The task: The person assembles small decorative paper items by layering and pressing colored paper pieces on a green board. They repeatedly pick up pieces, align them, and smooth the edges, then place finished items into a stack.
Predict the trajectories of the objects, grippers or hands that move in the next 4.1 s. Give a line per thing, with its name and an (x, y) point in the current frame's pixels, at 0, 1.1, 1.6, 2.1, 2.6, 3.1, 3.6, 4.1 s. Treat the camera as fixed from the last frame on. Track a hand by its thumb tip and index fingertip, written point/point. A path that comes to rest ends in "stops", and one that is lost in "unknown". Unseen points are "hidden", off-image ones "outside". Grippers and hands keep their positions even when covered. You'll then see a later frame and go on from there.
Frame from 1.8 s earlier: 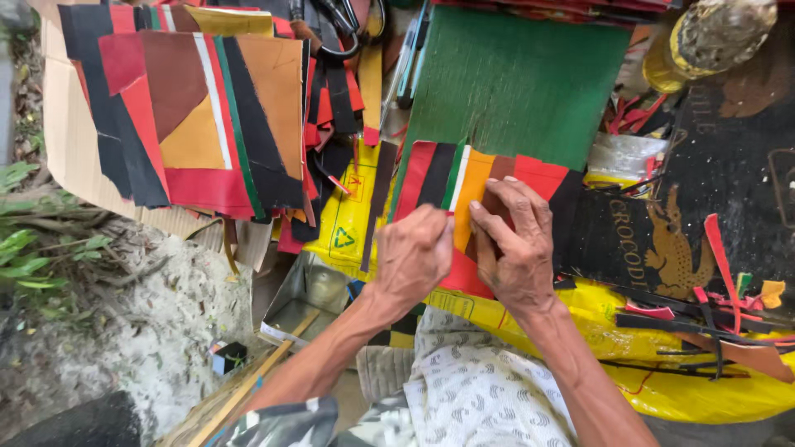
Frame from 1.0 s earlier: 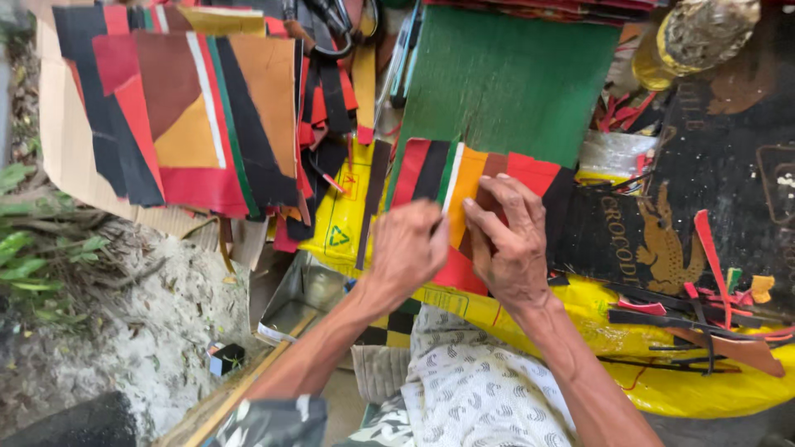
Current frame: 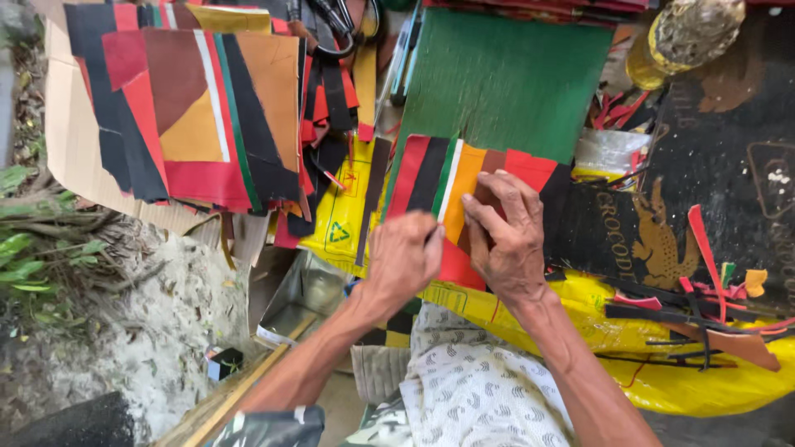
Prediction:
patchwork panel with orange and brown center stripes: (473, 214) (473, 214) (473, 214) (473, 214) (473, 214) (477, 209) (486, 199) (483, 194)
small red rubbing piece: hidden hidden hidden hidden (384, 265) (406, 266) (465, 165) (457, 207)
left hand: (449, 214)/(438, 224) (442, 200)/(430, 211) (449, 207)/(438, 215) (455, 168)/(448, 176) (386, 259)/(383, 276) (405, 264)/(405, 275) (461, 169)/(449, 179) (465, 197)/(455, 201)
right hand: (470, 214)/(468, 201) (473, 215)/(470, 197) (474, 212)/(471, 198) (484, 212)/(480, 195) (474, 266)/(456, 248) (530, 191)/(542, 142) (493, 200)/(493, 189) (489, 198)/(493, 194)

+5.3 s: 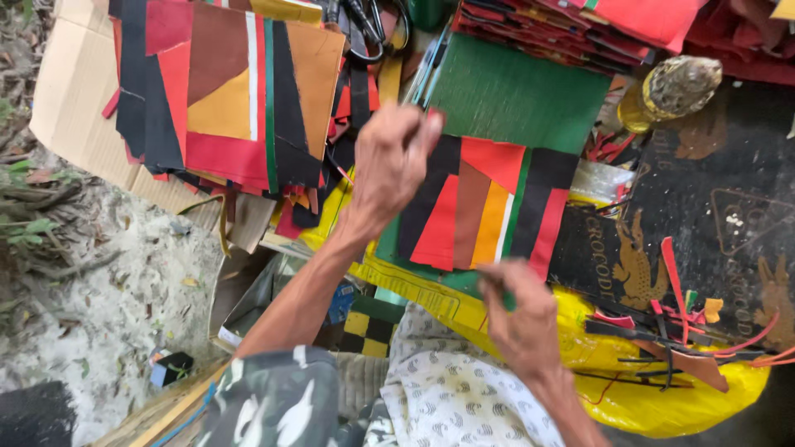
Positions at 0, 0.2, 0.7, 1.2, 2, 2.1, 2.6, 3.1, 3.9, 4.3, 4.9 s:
patchwork panel with orange and brown center stripes: (484, 206) (484, 206) (484, 206) (484, 206) (484, 206) (484, 206) (484, 206) (484, 206) (452, 233) (437, 230) (437, 230)
small red rubbing piece: (435, 118) (440, 207) (439, 202) (438, 197) (437, 200) (437, 201) hidden hidden (427, 172) hidden hidden
left hand: (436, 127)/(420, 140) (442, 201)/(428, 213) (442, 191)/(432, 197) (444, 190)/(435, 193) (447, 182)/(440, 187) (446, 188)/(441, 191) (445, 181)/(435, 190) (441, 153)/(447, 158) (433, 174)/(416, 189) (477, 194)/(467, 201) (458, 185)/(449, 196)
right hand: (483, 283)/(481, 270) (469, 216)/(469, 204) (459, 207)/(462, 199) (460, 208)/(464, 198) (460, 212)/(461, 201) (459, 212)/(461, 202) (459, 211)/(461, 201) (497, 199)/(491, 186) (494, 217)/(495, 197) (493, 209)/(500, 208) (474, 206)/(471, 194)

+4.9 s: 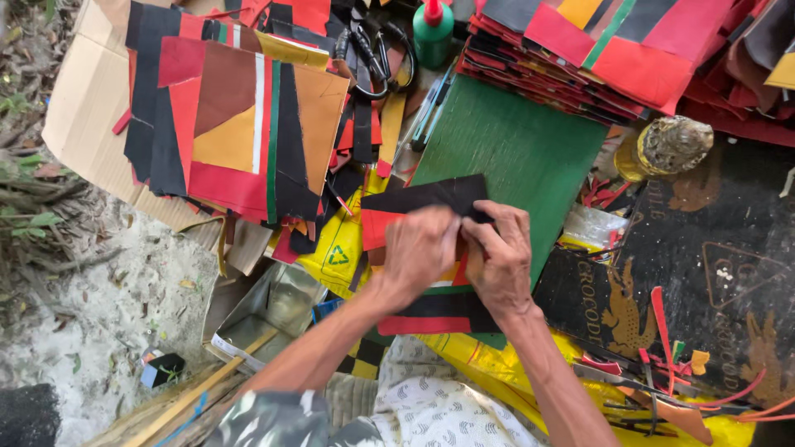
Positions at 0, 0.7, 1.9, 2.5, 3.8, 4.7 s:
patchwork panel with orange and brown center stripes: (432, 258) (452, 263) (571, 77) stops
patchwork panel with yellow triangle and tan corner: (240, 130) (240, 130) (257, 122) (436, 156) (444, 218) (444, 218)
small red rubbing piece: hidden (377, 220) (190, 139) (235, 204) hidden hidden
left hand: (456, 215)/(447, 224) (378, 219)/(372, 235) (175, 133)/(173, 126) (231, 212)/(243, 214) (493, 209)/(486, 220) (485, 234)/(474, 243)
right hand: (471, 237)/(469, 226) (494, 230)/(491, 198) (355, 145)/(359, 119) (517, 211)/(541, 167) (506, 242)/(508, 235) (491, 269)/(491, 255)

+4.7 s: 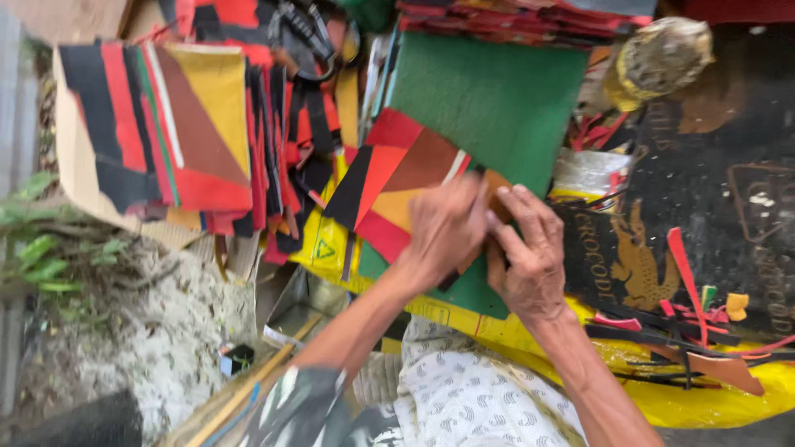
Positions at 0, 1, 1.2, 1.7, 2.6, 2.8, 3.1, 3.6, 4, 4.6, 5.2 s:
small red rubbing piece: hidden hidden hidden hidden hidden hidden hidden (358, 239) (403, 177) hidden hidden
left hand: (479, 197)/(469, 209) (478, 177)/(467, 189) (466, 232)/(455, 242) (467, 233)/(455, 247) (466, 230)/(453, 244) (474, 209)/(463, 222) (468, 226)/(456, 238) (364, 251)/(361, 262) (409, 186)/(402, 196) (461, 220)/(452, 234) (462, 212)/(452, 227)
right hand: (493, 233)/(490, 218) (491, 230)/(486, 215) (489, 226)/(487, 214) (491, 222)/(489, 211) (494, 214)/(492, 207) (495, 215)/(493, 205) (497, 215)/(494, 205) (471, 291)/(459, 248) (491, 247)/(489, 229) (498, 200)/(493, 189) (495, 199)/(491, 188)

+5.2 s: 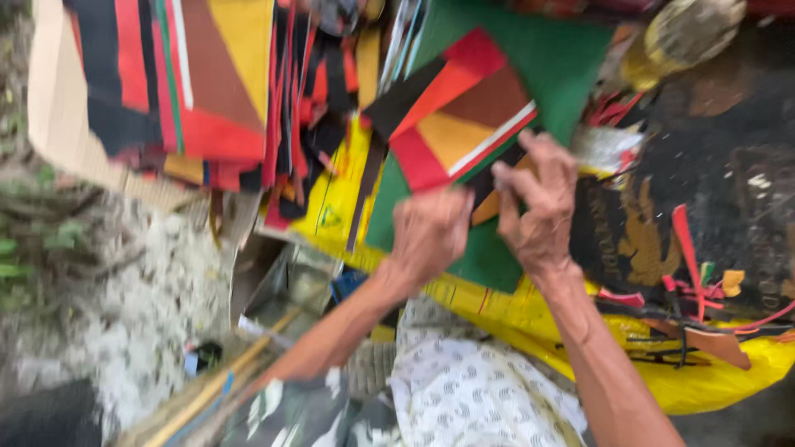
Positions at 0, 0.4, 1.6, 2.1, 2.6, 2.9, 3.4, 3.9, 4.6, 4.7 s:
left hand: (471, 192)/(460, 207) (472, 216)/(466, 221) (464, 187)/(457, 195) (467, 177)/(459, 186) (466, 168)/(459, 176) (470, 165)/(466, 172) (474, 162)/(469, 166) (474, 144)/(470, 152) (463, 159)/(458, 163) (465, 141)/(455, 154)
right hand: (503, 182)/(501, 170) (501, 186)/(498, 173) (485, 176)/(484, 166) (484, 178)/(487, 172) (483, 181)/(483, 172) (481, 180)/(482, 173) (481, 180)/(482, 172) (494, 179)/(497, 171) (479, 179)/(484, 159) (477, 180)/(482, 160)

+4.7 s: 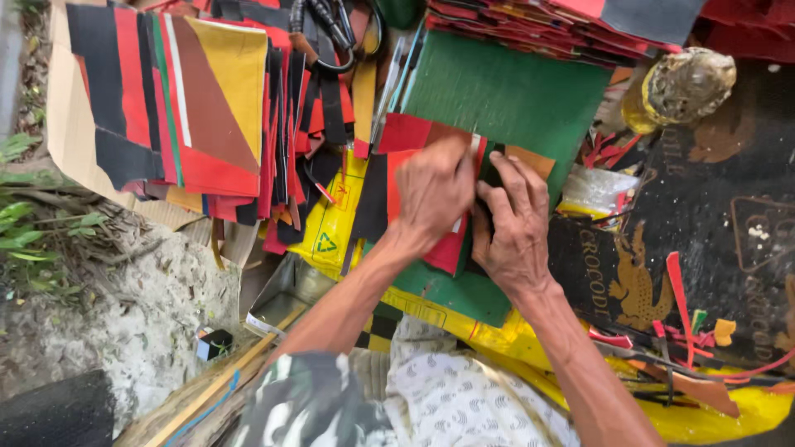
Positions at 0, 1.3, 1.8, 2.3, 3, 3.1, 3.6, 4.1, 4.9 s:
patchwork panel with yellow triangle and tan corner: (450, 192) (450, 192) (450, 192) (450, 192) (450, 192) (450, 192) (450, 192) (473, 195) (485, 218)
small red rubbing piece: hidden hidden hidden hidden (432, 121) (424, 135) (387, 202) (416, 202) hidden
left hand: (466, 166)/(457, 177) (464, 186)/(453, 199) (472, 180)/(463, 189) (487, 114)/(483, 112) (434, 127)/(419, 149) (443, 158)/(429, 182) (400, 218)/(390, 231) (417, 207)/(405, 212) (422, 209)/(415, 213)
right hand: (478, 203)/(483, 185) (479, 203)/(480, 188) (492, 201)/(490, 186) (500, 196)/(505, 172) (443, 308)/(434, 271) (471, 305)/(459, 279) (506, 225)/(514, 195) (451, 256)/(458, 208) (447, 216)/(444, 197)

